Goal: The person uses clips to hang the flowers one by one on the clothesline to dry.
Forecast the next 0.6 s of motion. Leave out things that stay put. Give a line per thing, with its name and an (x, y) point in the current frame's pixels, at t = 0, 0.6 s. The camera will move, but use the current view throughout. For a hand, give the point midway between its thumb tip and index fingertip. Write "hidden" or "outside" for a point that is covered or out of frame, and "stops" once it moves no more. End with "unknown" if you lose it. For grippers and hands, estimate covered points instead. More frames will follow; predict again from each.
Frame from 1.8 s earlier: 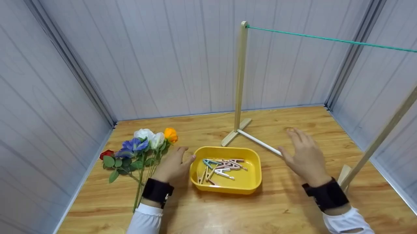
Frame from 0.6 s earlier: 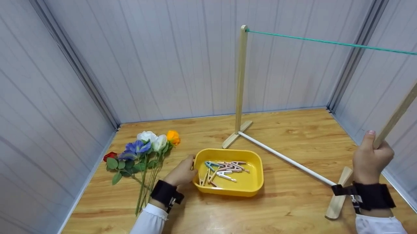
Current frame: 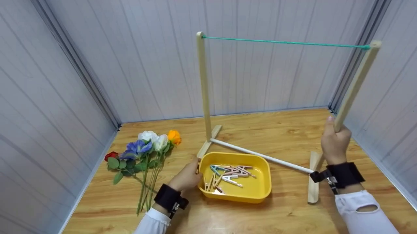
wooden clothesline rack with green string: (260, 156) (243, 152)
right hand: (327, 125) (298, 117)

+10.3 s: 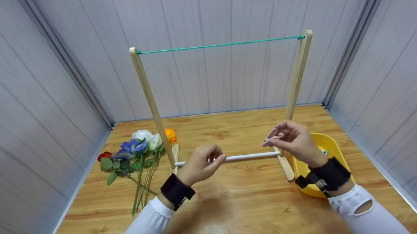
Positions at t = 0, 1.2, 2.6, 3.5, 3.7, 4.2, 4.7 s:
pink clip: (273, 137) (236, 154) (240, 156) (250, 158) (249, 158) (249, 161) (249, 162)
left hand: (222, 156) (233, 160) (214, 157) (161, 161) (155, 165) (149, 170) (154, 166)
right hand: (269, 137) (240, 151) (242, 155) (252, 160) stops

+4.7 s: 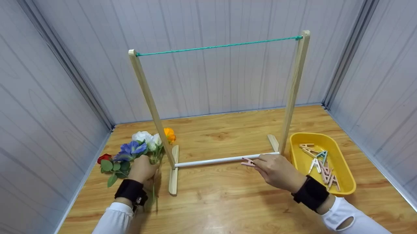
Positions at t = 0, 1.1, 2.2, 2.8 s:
pink clip: (249, 162) (249, 162) (245, 143) hidden
orange flower with leafy stem: (157, 157) (164, 158) (151, 148) hidden
left hand: (154, 168) (164, 172) (149, 135) unknown
right hand: (250, 164) (250, 163) (249, 146) unknown

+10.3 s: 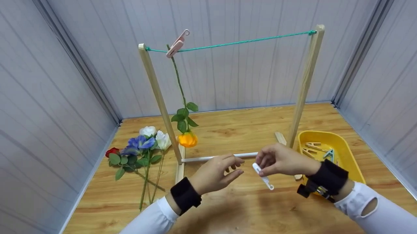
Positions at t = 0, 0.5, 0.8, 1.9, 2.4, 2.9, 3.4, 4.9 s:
white clip: (262, 175) (254, 184) (246, 171) (244, 160) (248, 159) (250, 162) (252, 164) hidden
left hand: (241, 167) (246, 177) (239, 171) (227, 159) (186, 153) (163, 161) (160, 169) unknown
right hand: (257, 169) (250, 173) (243, 172) (248, 161) (250, 160) (252, 164) (256, 167) unknown

